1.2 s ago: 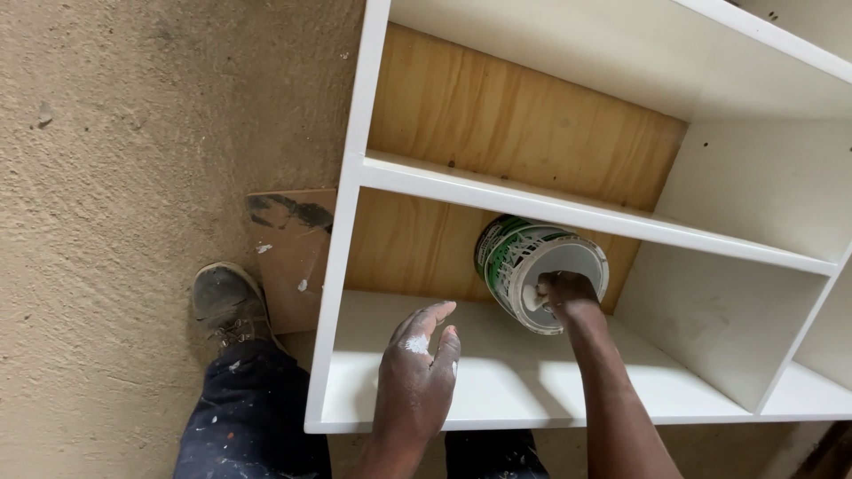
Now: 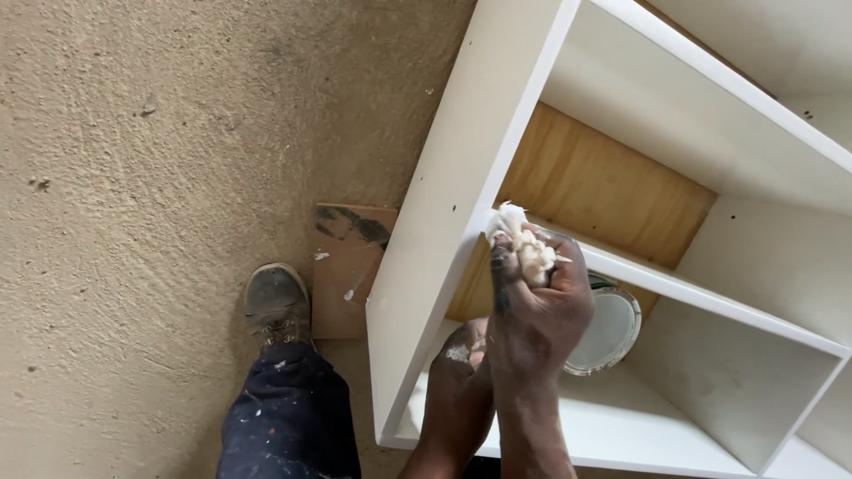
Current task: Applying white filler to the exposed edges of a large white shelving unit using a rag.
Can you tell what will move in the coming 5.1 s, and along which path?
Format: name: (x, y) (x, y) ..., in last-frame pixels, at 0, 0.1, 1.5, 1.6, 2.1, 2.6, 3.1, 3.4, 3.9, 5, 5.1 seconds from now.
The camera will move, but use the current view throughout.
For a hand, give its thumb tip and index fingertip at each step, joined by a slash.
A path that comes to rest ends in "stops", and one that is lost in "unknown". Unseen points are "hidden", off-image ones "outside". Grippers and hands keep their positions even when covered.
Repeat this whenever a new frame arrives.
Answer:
white filler-stained rag: (523, 245) (512, 240) (473, 224) (536, 246) (783, 312) (641, 255) (567, 212) (548, 190) (433, 336) (563, 425) (613, 414)
left hand: (500, 344)/(515, 330) (500, 346)/(518, 338) (489, 360)/(495, 367) (496, 360)/(500, 372) (553, 362)/(550, 342) (544, 355)/(545, 339) (523, 350)/(530, 330) (479, 361)/(506, 356) (328, 319)/(343, 298) (489, 442)/(506, 421) (542, 438)/(551, 423)
right hand: (508, 238)/(523, 235) (500, 238)/(511, 243) (463, 236)/(475, 230) (522, 237)/(528, 250) (764, 311)/(775, 330) (641, 249)/(640, 267) (562, 207)/(560, 217) (542, 194)/(541, 178) (439, 348)/(445, 355) (558, 424)/(587, 418) (620, 424)/(630, 404)

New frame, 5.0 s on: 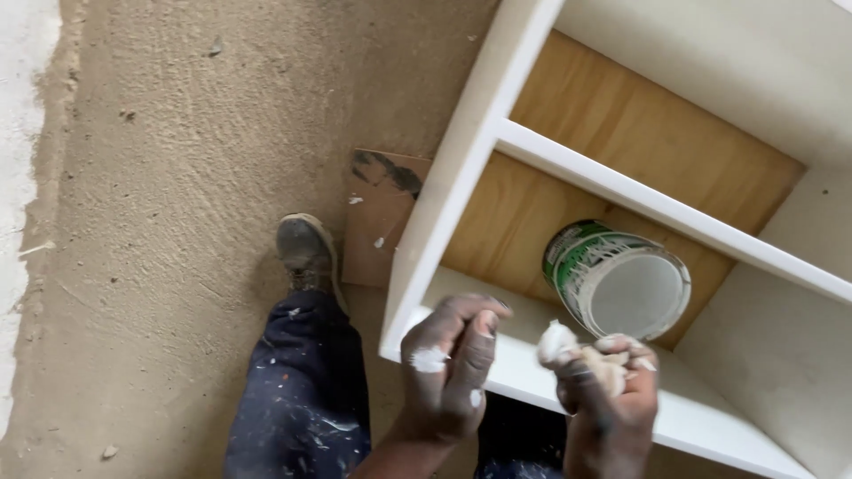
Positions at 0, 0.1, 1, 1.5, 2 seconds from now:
white filler-stained rag: (580, 355) (640, 353) (730, 398) outside hidden
green and white filler bucket: (618, 283) (618, 283) (624, 286) (679, 332) (651, 418)
left hand: (485, 323)/(509, 315) (546, 336)/(561, 333) (559, 267)/(556, 280) (579, 367)/(553, 322) (431, 425)/(415, 419)
right hand: (574, 353)/(609, 352) (647, 361)/(661, 346) (752, 404)/(722, 381) outside unknown

